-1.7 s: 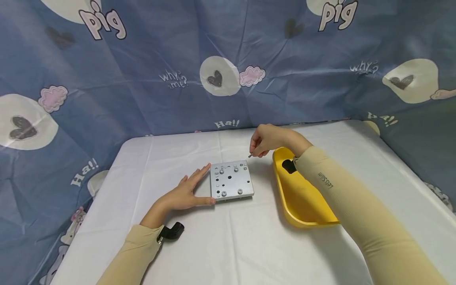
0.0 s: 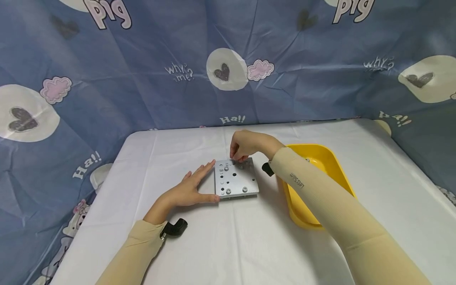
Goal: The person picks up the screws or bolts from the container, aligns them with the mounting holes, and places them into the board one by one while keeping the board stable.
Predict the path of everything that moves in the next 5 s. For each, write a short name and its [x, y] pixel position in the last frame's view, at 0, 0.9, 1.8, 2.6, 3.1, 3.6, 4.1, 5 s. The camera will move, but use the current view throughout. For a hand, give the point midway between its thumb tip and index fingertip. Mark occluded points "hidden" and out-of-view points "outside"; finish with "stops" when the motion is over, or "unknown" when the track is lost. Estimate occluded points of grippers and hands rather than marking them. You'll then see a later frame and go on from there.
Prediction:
right hand: [229, 160] [229, 160] [243, 153] [277, 149] [289, 158] [292, 164] [290, 166] [288, 168]

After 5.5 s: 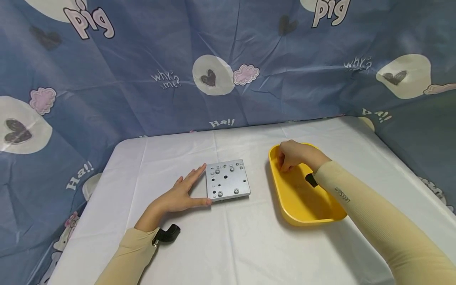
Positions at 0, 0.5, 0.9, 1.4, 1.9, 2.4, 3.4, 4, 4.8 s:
thin silver screw: hidden hidden [281, 171] [282, 174] [283, 174] [283, 174] [282, 172] [284, 160] [256, 150]
right hand: [279, 170] [282, 172] [283, 173] [285, 175] [284, 176] [284, 176] [285, 176] [279, 158] [251, 147]

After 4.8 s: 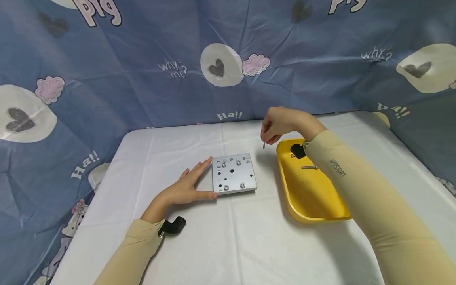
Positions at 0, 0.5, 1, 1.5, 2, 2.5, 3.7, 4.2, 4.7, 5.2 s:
thin silver screw: [264, 145] [251, 146] [241, 147] [228, 152] [220, 157] [218, 159] stops
right hand: [259, 141] [246, 143] [235, 144] [225, 148] [216, 155] [212, 155] stops

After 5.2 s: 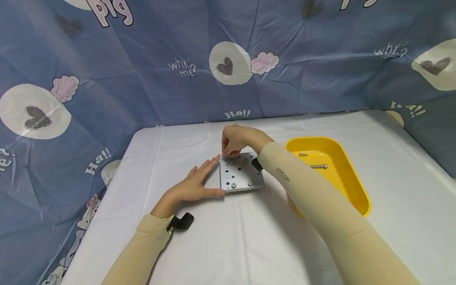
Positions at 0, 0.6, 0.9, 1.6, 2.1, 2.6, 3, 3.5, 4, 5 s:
right hand: [220, 156] [220, 157] [220, 158] [223, 157] [239, 152] [256, 148] [269, 146] [286, 145] [292, 149] [295, 160]

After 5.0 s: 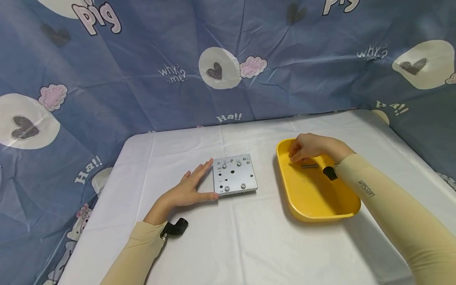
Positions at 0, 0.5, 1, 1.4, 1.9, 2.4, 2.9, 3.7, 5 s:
short silver screw: [292, 162] [292, 163] [291, 164] [294, 163] [295, 163] [294, 163] [294, 164] [289, 158] [281, 152]
right hand: [286, 161] [288, 162] [287, 165] [292, 165] [293, 165] [292, 166] [292, 166] [288, 159] [279, 153]

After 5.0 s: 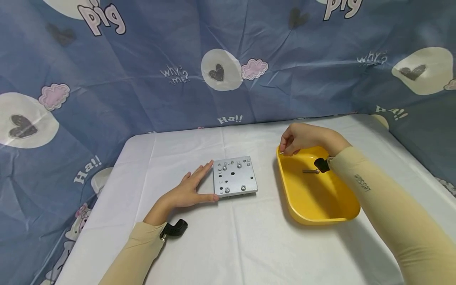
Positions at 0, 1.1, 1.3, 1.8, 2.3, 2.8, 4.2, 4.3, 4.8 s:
short silver screw: [281, 154] [268, 154] [267, 155] [263, 158] [255, 166] [251, 175] stops
right hand: [280, 155] [266, 154] [264, 155] [260, 158] [254, 166] [248, 173] stops

